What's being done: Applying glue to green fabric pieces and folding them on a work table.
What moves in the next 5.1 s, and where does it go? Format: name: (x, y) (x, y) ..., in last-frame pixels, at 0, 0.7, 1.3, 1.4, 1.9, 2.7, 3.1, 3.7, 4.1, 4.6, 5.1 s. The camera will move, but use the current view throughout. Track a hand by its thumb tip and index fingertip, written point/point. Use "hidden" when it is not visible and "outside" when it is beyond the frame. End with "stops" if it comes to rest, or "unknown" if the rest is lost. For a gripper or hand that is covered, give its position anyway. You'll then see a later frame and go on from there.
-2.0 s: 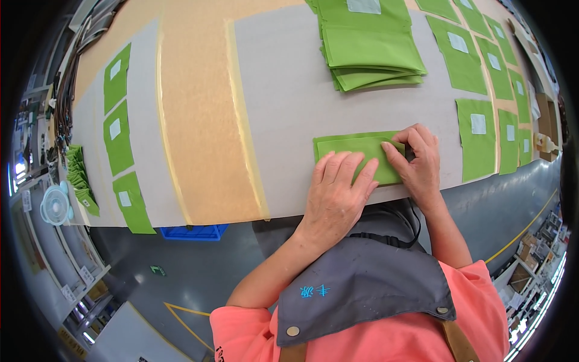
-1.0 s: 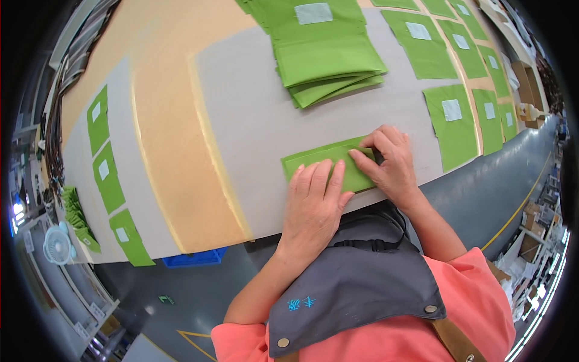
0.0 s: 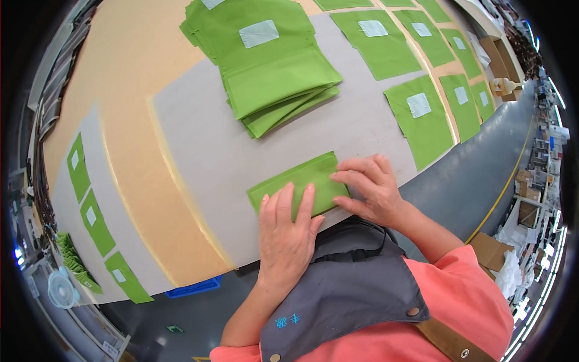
left hand: (318, 218)/(310, 188) (317, 219)/(311, 189) (317, 217)/(306, 186) (316, 216)/(306, 186) (301, 213)/(284, 186) (282, 205)/(276, 184) (273, 217)/(272, 182) (292, 207)/(286, 173) (284, 215)/(266, 178) (274, 234)/(253, 201) (281, 241)/(267, 212)
right hand: (338, 195)/(338, 174) (334, 204)/(327, 176) (331, 203)/(328, 178) (331, 202)/(328, 177) (334, 197)/(328, 174) (333, 187)/(328, 172) (342, 186)/(328, 167) (305, 229)/(302, 171) (299, 234)/(298, 171) (330, 231)/(330, 169) (315, 174)/(308, 143)

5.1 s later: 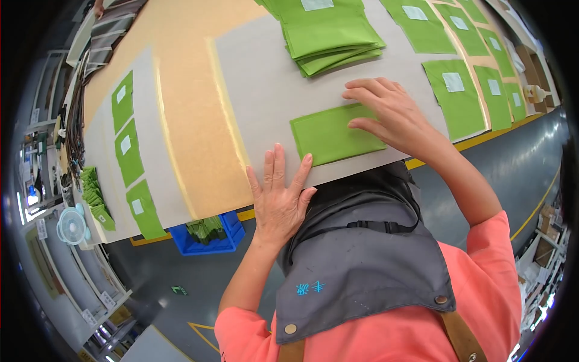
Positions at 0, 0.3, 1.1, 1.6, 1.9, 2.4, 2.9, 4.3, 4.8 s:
folded green fabric piece: (337, 132) (334, 135) (326, 29) stops
green fabric piece with pale patch: (144, 209) (144, 209) (142, 212) (203, 168) (270, 146) (315, 140) (331, 139) (327, 133) (325, 134)
left hand: (312, 188)/(304, 157) (306, 189)/(292, 158) (156, 208)/(148, 207) (218, 163)/(221, 163) (287, 134)/(294, 136) (327, 193)/(321, 169) (317, 175)/(309, 157) (300, 140)/(285, 120) (297, 139)/(283, 118)
right hand: (356, 123)/(352, 93) (352, 122)/(356, 105) (351, 21)/(341, 4) (293, 161)/(261, 156) (301, 172)/(293, 176) (365, 158)/(355, 161) (365, 150)/(367, 142) (356, 124)/(364, 121) (358, 123)/(365, 120)

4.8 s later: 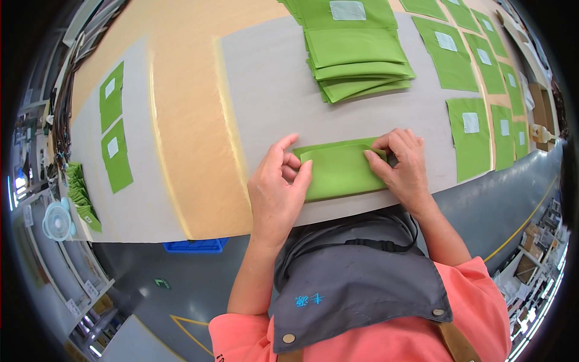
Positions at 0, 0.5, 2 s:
left hand: (306, 165)/(292, 139) (349, 187)/(350, 161) (356, 190)/(357, 167)

